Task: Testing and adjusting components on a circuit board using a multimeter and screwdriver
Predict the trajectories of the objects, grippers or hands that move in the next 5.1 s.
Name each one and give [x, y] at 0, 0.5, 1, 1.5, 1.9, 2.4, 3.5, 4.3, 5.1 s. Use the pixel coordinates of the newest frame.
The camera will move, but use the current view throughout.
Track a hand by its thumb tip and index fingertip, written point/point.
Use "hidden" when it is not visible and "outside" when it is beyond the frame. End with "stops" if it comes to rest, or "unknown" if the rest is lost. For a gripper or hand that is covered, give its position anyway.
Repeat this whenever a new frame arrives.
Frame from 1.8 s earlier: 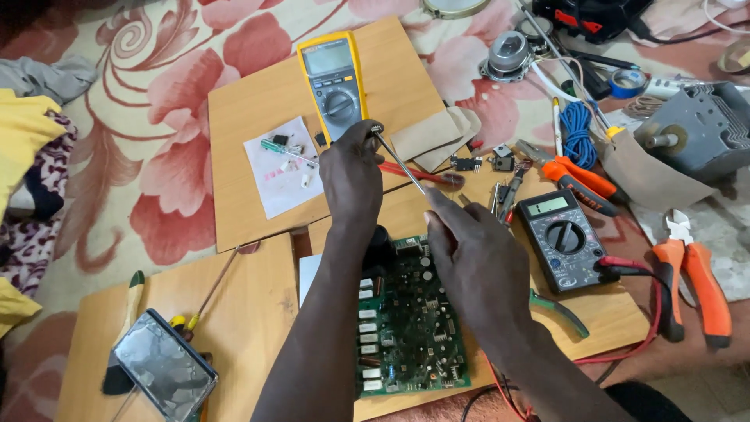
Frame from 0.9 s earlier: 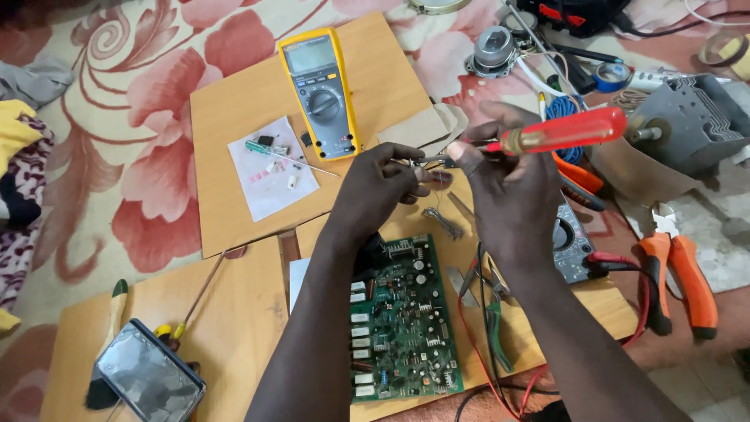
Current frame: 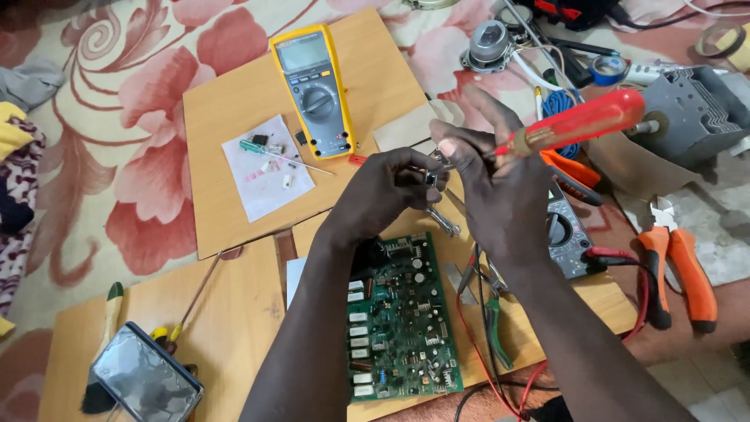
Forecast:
red-handled screwdriver: [506, 149] [509, 116] [500, 113] [526, 108] [541, 99] [539, 101] [539, 100] [546, 100] [427, 161]
small metal clip: [430, 177] [424, 173] [425, 176] [415, 168] [407, 165] hidden hidden hidden hidden
left hand: [438, 198]/[441, 176] [437, 192]/[437, 174] [434, 191]/[437, 177] [426, 182]/[423, 163] [424, 187]/[412, 160] [410, 169]/[416, 165] [401, 152]/[391, 144] [434, 168]/[434, 173] [401, 147]/[416, 139]
right hand: [447, 140]/[470, 91] [463, 138]/[485, 95] [466, 137]/[483, 100] [480, 131]/[498, 123] [492, 121]/[505, 108] [492, 122]/[504, 112] [494, 117]/[506, 113] [502, 116]/[514, 109] [398, 187]/[413, 166]

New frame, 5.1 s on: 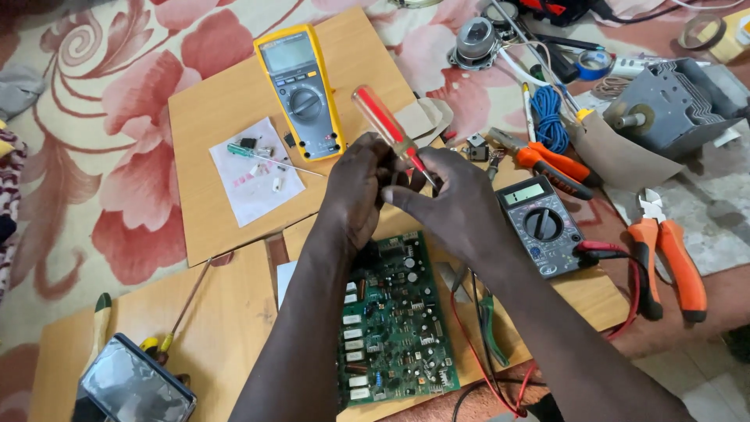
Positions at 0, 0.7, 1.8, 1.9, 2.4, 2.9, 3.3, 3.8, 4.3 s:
red-handled screwdriver: [415, 161] [442, 134] [476, 122] [476, 122] [482, 125] [478, 127] [478, 128] [477, 128] [472, 129]
left hand: [388, 147]/[404, 138] [402, 123]/[414, 151] [405, 139]/[418, 142] [406, 141]/[421, 144] [400, 145]/[421, 146] [399, 142]/[422, 148] [401, 138]/[424, 144] [401, 140]/[423, 143] [395, 135]/[417, 151]
right hand: [386, 187]/[401, 166] [404, 153]/[416, 127] [440, 140]/[438, 135] [441, 138]/[439, 134] [440, 134]/[443, 138] [435, 143]/[441, 144] [440, 146]/[444, 144] [438, 151]/[440, 140] [431, 161]/[437, 145]

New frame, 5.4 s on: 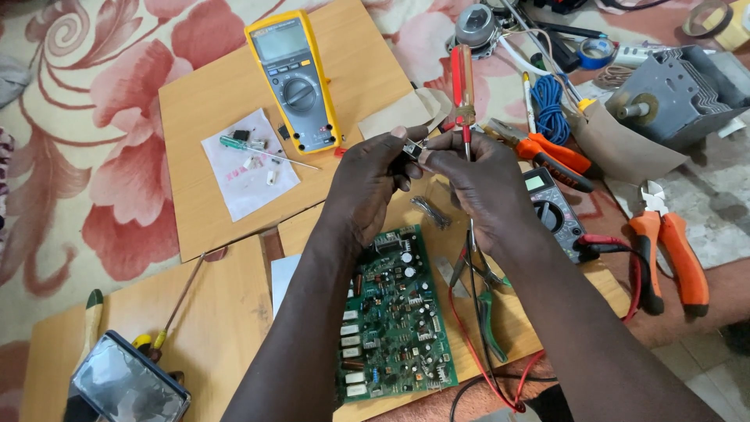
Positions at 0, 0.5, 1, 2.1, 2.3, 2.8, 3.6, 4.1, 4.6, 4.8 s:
red-handled screwdriver: [466, 131] [446, 134] [377, 207] [326, 300] [324, 303] [323, 295] [318, 302] [321, 297] stops
small metal clip: hidden [346, 120] [240, 163] [217, 257] [219, 257] stops
small black transistor: [412, 150] [409, 153] [349, 244] hidden hidden hidden hidden hidden hidden hidden
left hand: [402, 129]/[420, 127] [333, 105]/[361, 105] [226, 148]/[259, 153] [199, 242]/[214, 250] [202, 243]/[213, 252] [203, 242]/[224, 245] [207, 242]/[218, 251] [209, 238]/[218, 242] [210, 241]/[228, 243] [209, 241]/[232, 242]
right hand: [421, 164]/[428, 148] [410, 160]/[412, 146] [360, 241]/[355, 230] [330, 330]/[332, 323] [325, 332]/[333, 330] [321, 325]/[328, 326] [314, 329]/[307, 308] [323, 325]/[314, 303] [331, 327]/[324, 292] [330, 327]/[327, 306]

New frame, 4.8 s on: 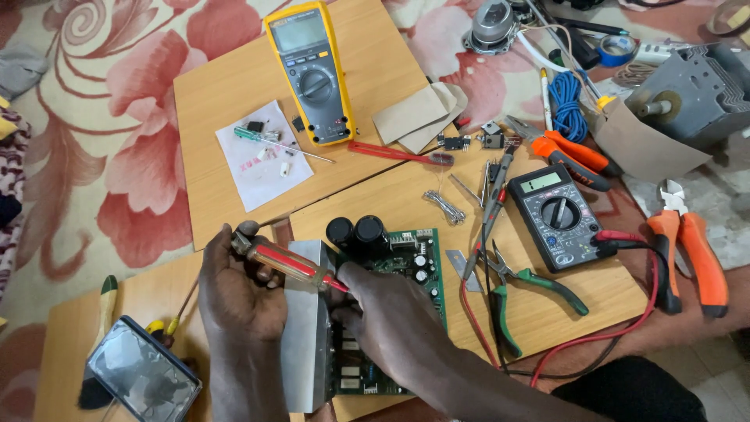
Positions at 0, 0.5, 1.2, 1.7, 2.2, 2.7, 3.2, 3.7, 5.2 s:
red-handled screwdriver: [334, 282] [338, 277] [335, 284] [336, 285] [332, 277] [349, 239] [353, 237] [352, 237] [376, 212]
green circuit board with heatsink: [353, 338] [353, 338] [353, 338] [353, 338] [349, 323] [352, 280] [353, 277] [357, 275] [365, 275]
small metal clip: [240, 243] [242, 243] [243, 242] [243, 241] [244, 279] [271, 224] [275, 222] [276, 224] [265, 223]
left hand: [225, 228]/[248, 230] [226, 227]/[252, 229] [227, 227]/[242, 230] [228, 228]/[245, 229] [231, 259]/[263, 285] [261, 198]/[288, 229] [267, 197]/[291, 224] [268, 197]/[287, 226] [251, 199]/[285, 224]
right hand: [344, 317]/[341, 296] [339, 313]/[343, 297] [346, 320]/[344, 299] [334, 318]/[343, 296] [331, 313]/[346, 298] [351, 268]/[349, 251] [353, 269]/[352, 253] [355, 268]/[351, 254] [360, 242]/[373, 233]

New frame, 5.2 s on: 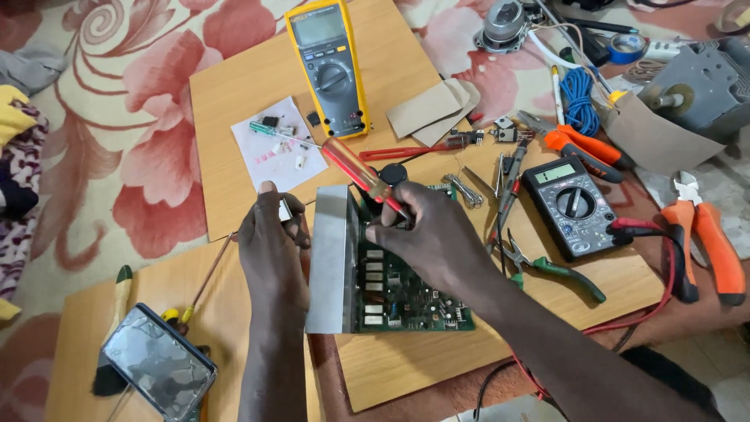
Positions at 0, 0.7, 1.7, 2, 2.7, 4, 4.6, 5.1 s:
red-handled screwdriver: [391, 202] [368, 244] [420, 178] [419, 181] [419, 176] [414, 178] [420, 173] [444, 158]
small metal clip: [284, 210] [286, 213] [322, 219] hidden hidden hidden hidden hidden
small black transistor: hidden hidden [374, 199] [374, 198] [376, 196] [374, 193] [379, 175] [388, 171]
left hand: [270, 185]/[303, 212] [277, 192]/[301, 214] [316, 195]/[347, 189] [384, 197]/[367, 206] [360, 184]/[371, 194] [353, 183]/[374, 197] [368, 182]/[380, 182] [380, 181]/[394, 190]
right hand: [376, 231]/[388, 223] [379, 272]/[371, 245] [387, 198]/[387, 186] [385, 203]/[386, 186] [387, 200]/[383, 181] [380, 190]/[379, 195] [382, 184]/[386, 186] [400, 166]/[399, 163]

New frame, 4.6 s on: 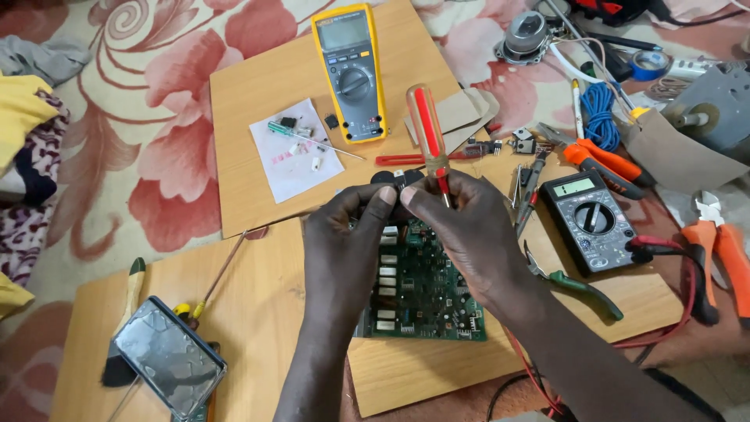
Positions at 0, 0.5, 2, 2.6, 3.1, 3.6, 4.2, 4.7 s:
red-handled screwdriver: [442, 181] [469, 165] [470, 164] [492, 146] [480, 183] [483, 202] stops
small black transistor: [400, 181] [409, 178] [301, 158] hidden hidden hidden hidden hidden
left hand: [389, 187]/[401, 188] [400, 187]/[413, 196] [304, 168]/[310, 173] [275, 163]/[282, 151] [397, 153]/[404, 126] [399, 87]/[420, 91] [424, 194]/[424, 180] [457, 230]/[482, 257]
right hand: [402, 190]/[405, 191] [422, 173]/[420, 170] [441, 166]/[437, 181] [467, 156]/[459, 159] [473, 203]/[474, 181] [497, 174]/[502, 177] [502, 152]/[494, 140] [511, 157]/[512, 135]

